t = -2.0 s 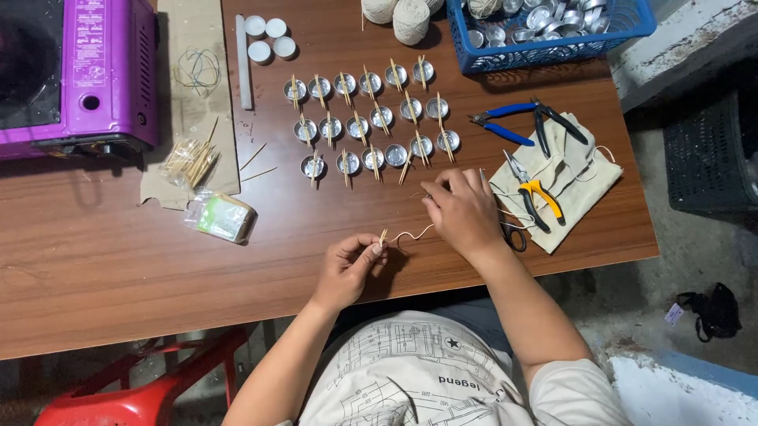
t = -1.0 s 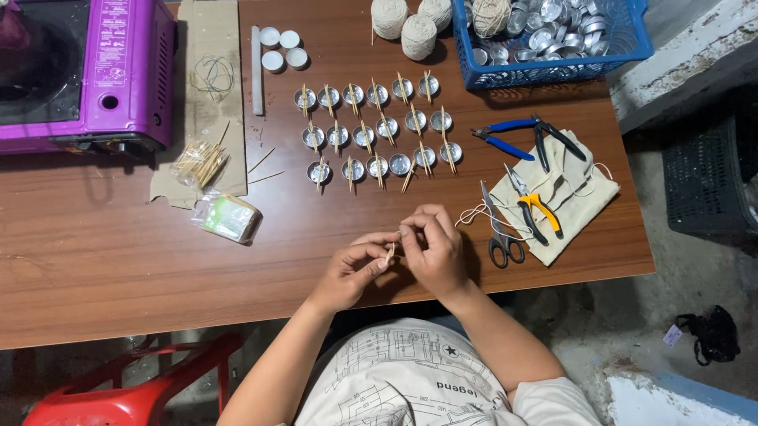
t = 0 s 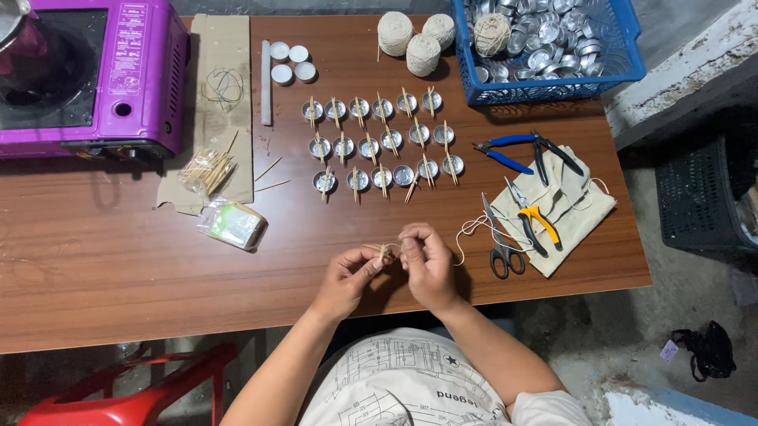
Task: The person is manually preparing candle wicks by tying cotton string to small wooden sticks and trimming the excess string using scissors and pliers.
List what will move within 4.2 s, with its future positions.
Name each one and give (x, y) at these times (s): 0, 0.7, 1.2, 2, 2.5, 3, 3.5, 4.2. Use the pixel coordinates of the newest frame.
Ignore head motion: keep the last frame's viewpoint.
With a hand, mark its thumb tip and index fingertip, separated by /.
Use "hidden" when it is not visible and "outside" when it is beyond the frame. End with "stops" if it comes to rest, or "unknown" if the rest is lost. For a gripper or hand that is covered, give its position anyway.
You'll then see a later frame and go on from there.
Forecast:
pair of small wooden sticks: (383, 253) (363, 243) (360, 243) (409, 286) (418, 291) (402, 272) (389, 264) (390, 246)
length of white cotton string: (467, 228) (430, 254) (433, 257) (449, 264) (452, 263) (451, 263) (436, 257) (443, 263)
small coil of thin wire: hidden (376, 259) (374, 256) (414, 282) (419, 282) hidden hidden hidden
left hand: (385, 261)/(389, 265) (369, 249)/(372, 253) (366, 250)/(369, 254) (405, 287)/(405, 294) (412, 291)/(414, 296) (398, 279)/(401, 286) (389, 269)/(394, 274) (386, 253)/(390, 255)
right hand: (409, 238)/(404, 242) (475, 209)/(472, 209) (479, 206)/(476, 210) (485, 180)/(482, 184) (517, 179)/(484, 193) (502, 175)/(470, 169) (444, 235)/(437, 222) (467, 224)/(456, 214)

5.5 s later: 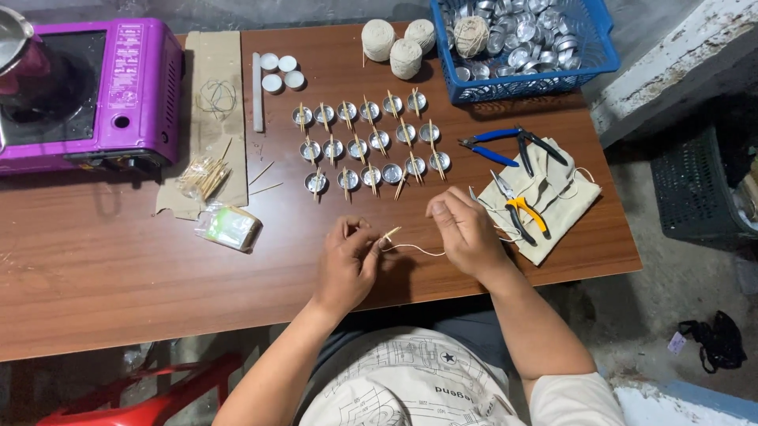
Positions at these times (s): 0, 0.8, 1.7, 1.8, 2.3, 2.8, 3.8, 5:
pair of small wooden sticks: (388, 235) (395, 241) (390, 240) (389, 240) (392, 242) (391, 245) (390, 255) (393, 252)
length of white cotton string: (429, 252) (418, 247) (455, 218) stops
left hand: (379, 242)/(380, 240) (389, 246)/(392, 252) (389, 245)/(391, 251) (388, 248)/(391, 251) (389, 247)/(393, 251) (390, 251)/(395, 253) (392, 255)/(396, 261) (389, 259)/(395, 263)
right hand: (437, 202)/(427, 217) (406, 228)/(388, 224) (384, 255)/(381, 243) (387, 247)/(375, 235) (392, 239)/(382, 234) (395, 245)/(385, 242) (402, 255)/(390, 255) (395, 256)/(393, 252)

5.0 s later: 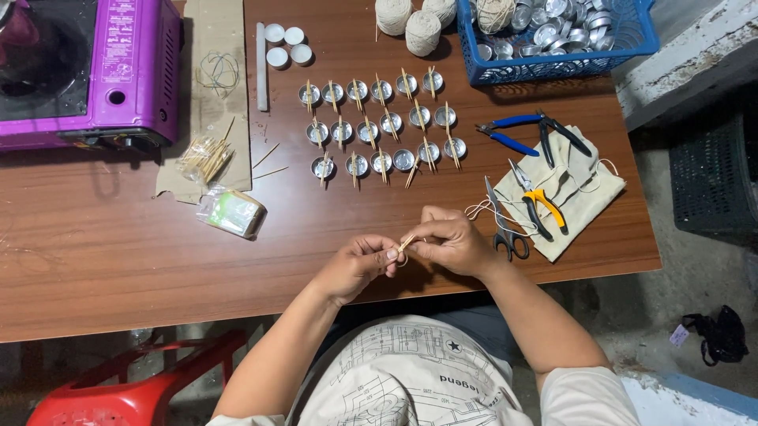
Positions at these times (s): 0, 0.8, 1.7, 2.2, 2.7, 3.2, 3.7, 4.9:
length of white cotton string: (475, 211) (454, 247) (474, 209) stops

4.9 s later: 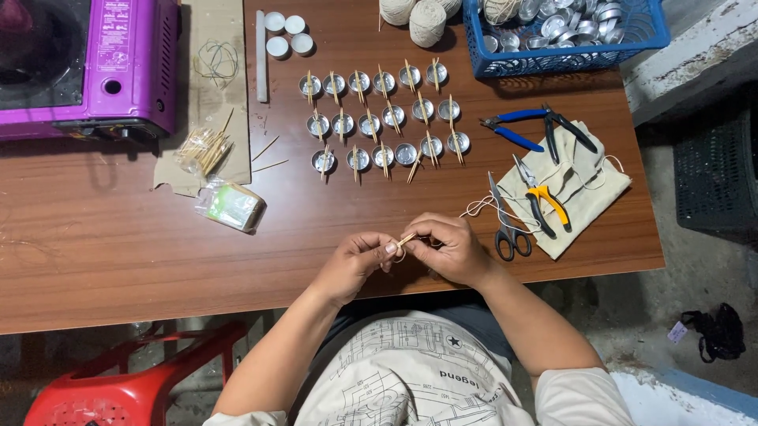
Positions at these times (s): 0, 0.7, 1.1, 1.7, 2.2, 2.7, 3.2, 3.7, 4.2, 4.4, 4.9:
pair of small wooden sticks: (404, 240) (414, 238) (413, 235) (387, 228) stops
length of white cotton string: (473, 208) (451, 249) (470, 209) (450, 233) (453, 228) (449, 230) (459, 227) (460, 237) (457, 236) (457, 236) (466, 234)
black-handled scissors: (505, 224) (505, 224) (505, 224) (505, 224) (508, 219) (504, 218) (541, 219) (562, 213) (493, 232) (478, 238) (453, 263)
left hand: (397, 243)/(398, 254) (413, 248)/(418, 254) (400, 243)/(405, 239) (383, 234)/(387, 243) stops
right hand: (404, 241)/(401, 239) (416, 236)/(415, 241) (414, 234)/(414, 235) (522, 201)/(520, 188) (511, 247)/(515, 224) (515, 246)/(522, 211) (568, 226)/(562, 211) (585, 208)/(594, 201) (530, 243)/(528, 255) (510, 251)/(507, 272) (452, 301)/(443, 250)

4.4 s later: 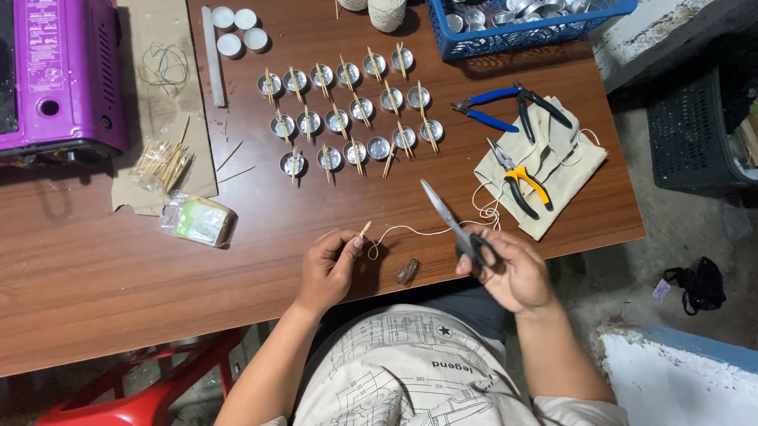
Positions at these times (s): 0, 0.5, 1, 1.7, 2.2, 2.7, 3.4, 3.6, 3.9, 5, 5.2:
length of white cotton string: (438, 232) (447, 229) (443, 231) (443, 230) (443, 231) (431, 233) (387, 234) (384, 237) (488, 214) stops
black-handled scissors: (459, 232) (436, 262) (407, 288) (407, 286) (407, 284) (451, 209) stops
left hand: (360, 238)/(362, 250) (360, 237)/(363, 247) (359, 236)/(362, 246) (361, 238)/(365, 245) (361, 239)/(364, 245) (354, 235)/(361, 242) (367, 241)/(370, 252) (364, 242)/(368, 250) (365, 243)/(369, 250) (363, 234)/(360, 224) (366, 251)/(369, 249)
right hand: (493, 241)/(493, 263) (439, 300)/(427, 246) (408, 319)/(397, 278) (403, 309)/(395, 275) (403, 307)/(398, 273) (455, 234)/(454, 220) (393, 247)/(387, 229) (371, 240)/(370, 224) (370, 233)/(368, 236) (372, 246)/(371, 249) (375, 243)/(378, 248)

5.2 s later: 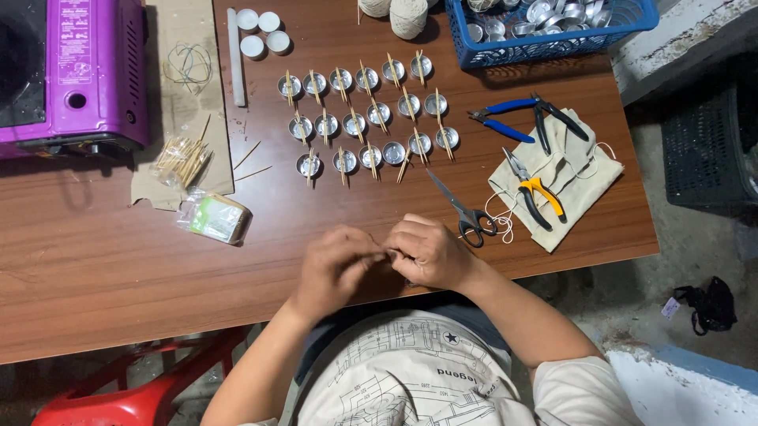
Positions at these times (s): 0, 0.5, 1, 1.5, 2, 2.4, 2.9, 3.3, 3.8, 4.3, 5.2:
pair of small wooden sticks: (377, 245) (383, 244) (385, 250) (384, 246) (384, 246) (371, 238) (370, 238) (365, 236) (378, 252) (393, 265) (358, 226)
length of white cotton string: (500, 224) (499, 222) (463, 235) (463, 236) (498, 222) (439, 240) (436, 237) (448, 229) (448, 226) (456, 229) (461, 227)
black-handled scissors: (463, 213) (463, 213) (463, 213) (463, 213) (463, 213) (464, 213) (468, 210) (504, 217) (526, 228) (445, 292) (423, 273)
left hand: (379, 255)/(382, 253) (387, 267)/(385, 260) (378, 256)/(388, 261) (384, 259)/(384, 255) (380, 258)/(382, 254) (365, 250)/(372, 250) (360, 247)/(369, 250) (358, 245)/(366, 248) (363, 255)/(369, 261) (375, 270)/(371, 270) (347, 229)/(346, 241)
right hand: (388, 247)/(391, 252) (391, 235)/(393, 244) (391, 240)/(390, 244) (392, 239)/(390, 244) (390, 249)/(388, 249) (471, 233)/(469, 210) (480, 233)/(477, 204) (484, 233)/(508, 204) (536, 265)/(499, 232) (463, 321)/(435, 299) (421, 301)/(422, 266)

